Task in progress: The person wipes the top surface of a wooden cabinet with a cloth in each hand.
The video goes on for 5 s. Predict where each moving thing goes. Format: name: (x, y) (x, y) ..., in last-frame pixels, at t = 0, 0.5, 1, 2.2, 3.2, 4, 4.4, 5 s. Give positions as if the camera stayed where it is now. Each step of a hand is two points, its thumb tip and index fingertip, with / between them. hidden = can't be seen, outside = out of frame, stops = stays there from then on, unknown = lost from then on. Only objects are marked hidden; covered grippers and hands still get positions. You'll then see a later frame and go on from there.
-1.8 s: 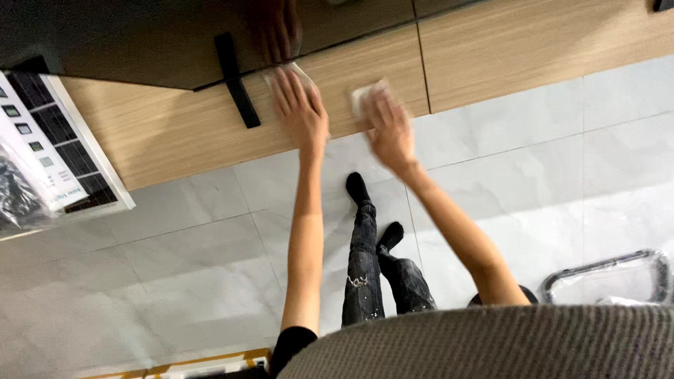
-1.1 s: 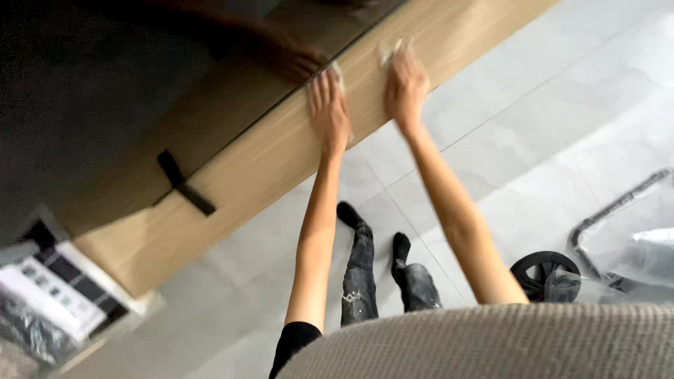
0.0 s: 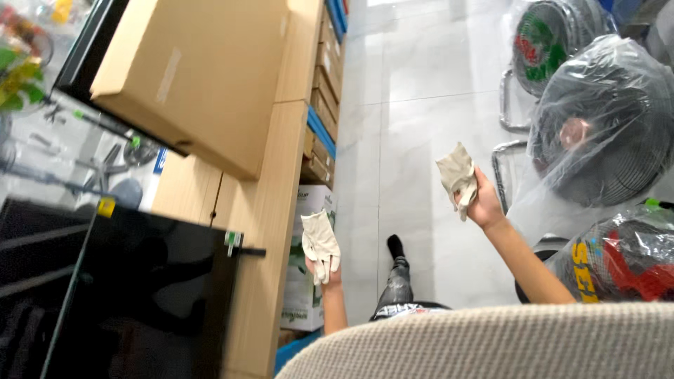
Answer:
off-white fabric glove: (320, 243) (371, 160) (439, 92) outside outside outside outside outside
off-white fabric glove: (458, 177) (531, 206) (617, 124) outside outside outside outside outside
left hand: (308, 242)/(314, 237) (350, 154)/(367, 137) (412, 85)/(437, 66) outside outside outside outside outside
right hand: (478, 167)/(461, 162) (546, 207)/(538, 198) (644, 125)/(632, 108) outside outside outside outside outside

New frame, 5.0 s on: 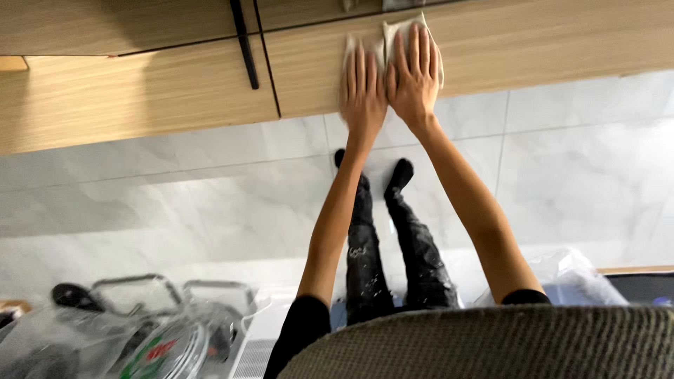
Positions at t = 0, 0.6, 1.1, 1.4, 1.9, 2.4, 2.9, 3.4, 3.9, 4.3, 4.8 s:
off-white fabric glove: (363, 58) (324, 76) (308, 106) (246, 62) (247, 80) (251, 80) (282, 76) (293, 117) (286, 99) (260, 95) (265, 103)
off-white fabric glove: (411, 44) (395, 24) (381, 54) (345, 43) (342, 60) (353, 49) (387, 17) (381, 61) (383, 46) (350, 59) (350, 58)
left hand: (373, 76)/(361, 52) (340, 79)/(319, 60) (325, 113)/(303, 97) (263, 62)/(237, 46) (263, 79)/(241, 64) (269, 80)/(245, 65) (298, 71)/(271, 55) (310, 104)/(285, 88) (299, 87)/(275, 74) (276, 89)/(254, 76) (280, 103)/(261, 87)
right hand: (390, 65)/(399, 34) (372, 33)/(380, 2) (365, 71)/(372, 39) (328, 53)/(334, 22) (325, 69)/(329, 40) (341, 66)/(344, 34) (338, 46)/(339, 4) (355, 64)/(357, 25) (363, 56)/(367, 18) (335, 69)/(339, 33) (332, 70)/(340, 38)

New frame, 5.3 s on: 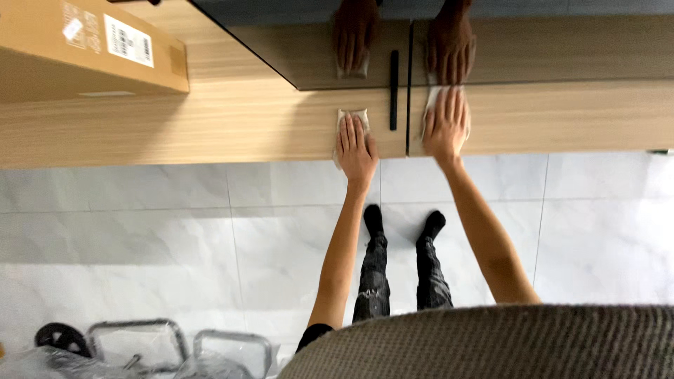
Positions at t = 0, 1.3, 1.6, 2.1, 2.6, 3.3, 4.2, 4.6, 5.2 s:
off-white fabric glove: (353, 128) (414, 106) (411, 119) (373, 89) (391, 94) (433, 110) (497, 89) (528, 114) (520, 104)
off-white fabric glove: (447, 109) (451, 129) (452, 108) (431, 105) (448, 117) (501, 99) (553, 120) (612, 98) (593, 123)
left hand: (369, 135)/(354, 118) (426, 114)/(416, 94) (423, 129)/(417, 109) (388, 96)/(379, 77) (407, 98)/(398, 79) (447, 119)/(440, 99) (514, 99)/(510, 77) (542, 121)/(538, 100) (533, 115)/(524, 94)
right hand: (431, 114)/(444, 93) (433, 140)/(446, 119) (433, 114)/(447, 94) (415, 114)/(428, 92) (430, 126)/(443, 104) (479, 105)/(497, 85) (536, 131)/(554, 108) (587, 107)/(612, 85) (580, 140)/(598, 115)

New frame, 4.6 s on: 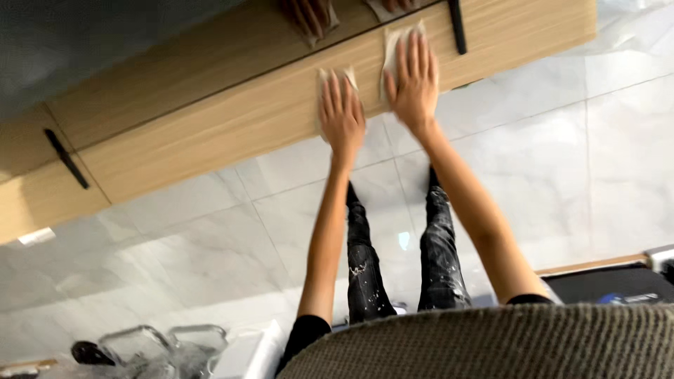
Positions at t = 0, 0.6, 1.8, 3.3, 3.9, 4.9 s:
off-white fabric glove: (338, 93) (327, 85) (423, 83) (437, 59) (352, 90) (329, 75)
off-white fabric glove: (408, 53) (398, 86) (487, 23) (492, 24) (426, 87) (380, 58)
left hand: (355, 96)/(342, 75) (346, 91)/(328, 73) (436, 99)/(432, 74) (453, 70)/(440, 45) (367, 94)/(349, 78) (347, 84)/(330, 63)
right hand: (386, 71)/(404, 38) (391, 108)/(400, 76) (461, 27)/outside (466, 24)/(467, 21) (422, 109)/(423, 83) (362, 70)/(369, 42)

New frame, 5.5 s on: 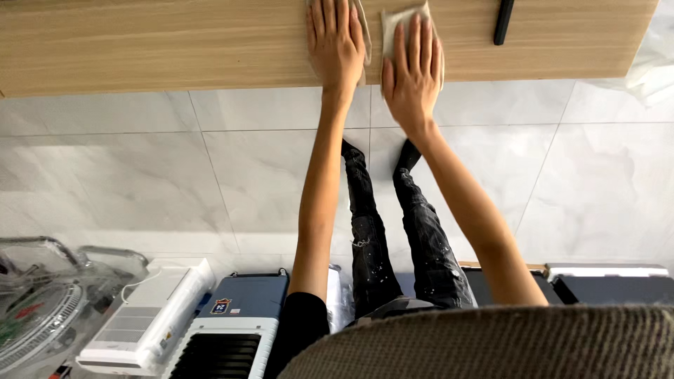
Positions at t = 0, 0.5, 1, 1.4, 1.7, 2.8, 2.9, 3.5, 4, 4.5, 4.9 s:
off-white fabric glove: (339, 23) (336, 29) (341, 44) (346, 59) (339, 38) (308, 77) (280, 53) (215, 27) (164, 55) (271, 29) (308, 30)
off-white fabric glove: (410, 37) (406, 30) (419, 18) (411, 21) (398, 29) (357, 35) (348, 42) (299, 41) (258, 11) (364, 20) (395, 28)
left hand: (352, 12)/outside (355, 38)/(340, 9) (360, 56)/(347, 27) (367, 73)/(353, 44) (355, 52)/(346, 22) (325, 93)/(315, 66) (298, 66)/(282, 37) (218, 13)/outside (175, 55)/(148, 33) (285, 31)/outside (339, 48)/(311, 11)
right hand: (391, 56)/(405, 21) (386, 51)/(399, 16) (393, 14)/outside (388, 20)/outside (378, 43)/(398, 10) (335, 45)/(348, 11) (328, 59)/(338, 27) (283, 64)/(288, 30) (232, 18)/outside (343, 20)/outside (362, 45)/(395, 10)

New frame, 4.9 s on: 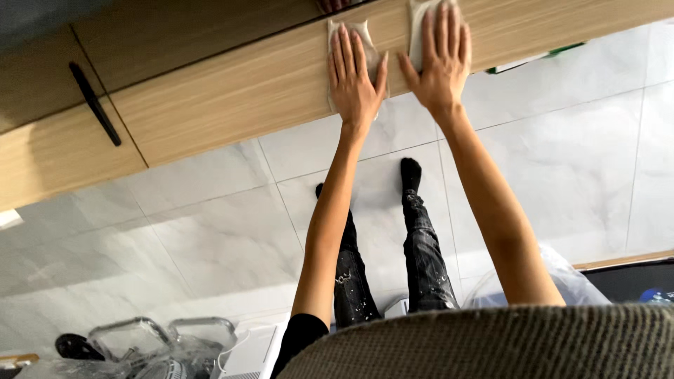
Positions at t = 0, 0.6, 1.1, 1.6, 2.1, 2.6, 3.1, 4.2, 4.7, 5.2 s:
off-white fabric glove: (353, 51) (288, 170) (226, 232) (330, 208) (427, 189) (471, 180) (450, 51) outside outside outside
off-white fabric glove: (435, 28) (443, 137) (537, 69) outside outside (650, 181) (601, 18) outside outside outside
left hand: (383, 59)/(354, 33) (263, 187)/(269, 158) (206, 258)/(196, 229) (306, 208)/(318, 182) (398, 190)/(420, 169) (450, 187)/(461, 155) (469, 59)/(440, 43) outside outside outside
right hand: (405, 52)/(433, 13) (465, 125)/(440, 117) (584, 66)/(544, 38) outside outside (672, 190)/(654, 165) (575, 44)/(605, 1) outside outside outside

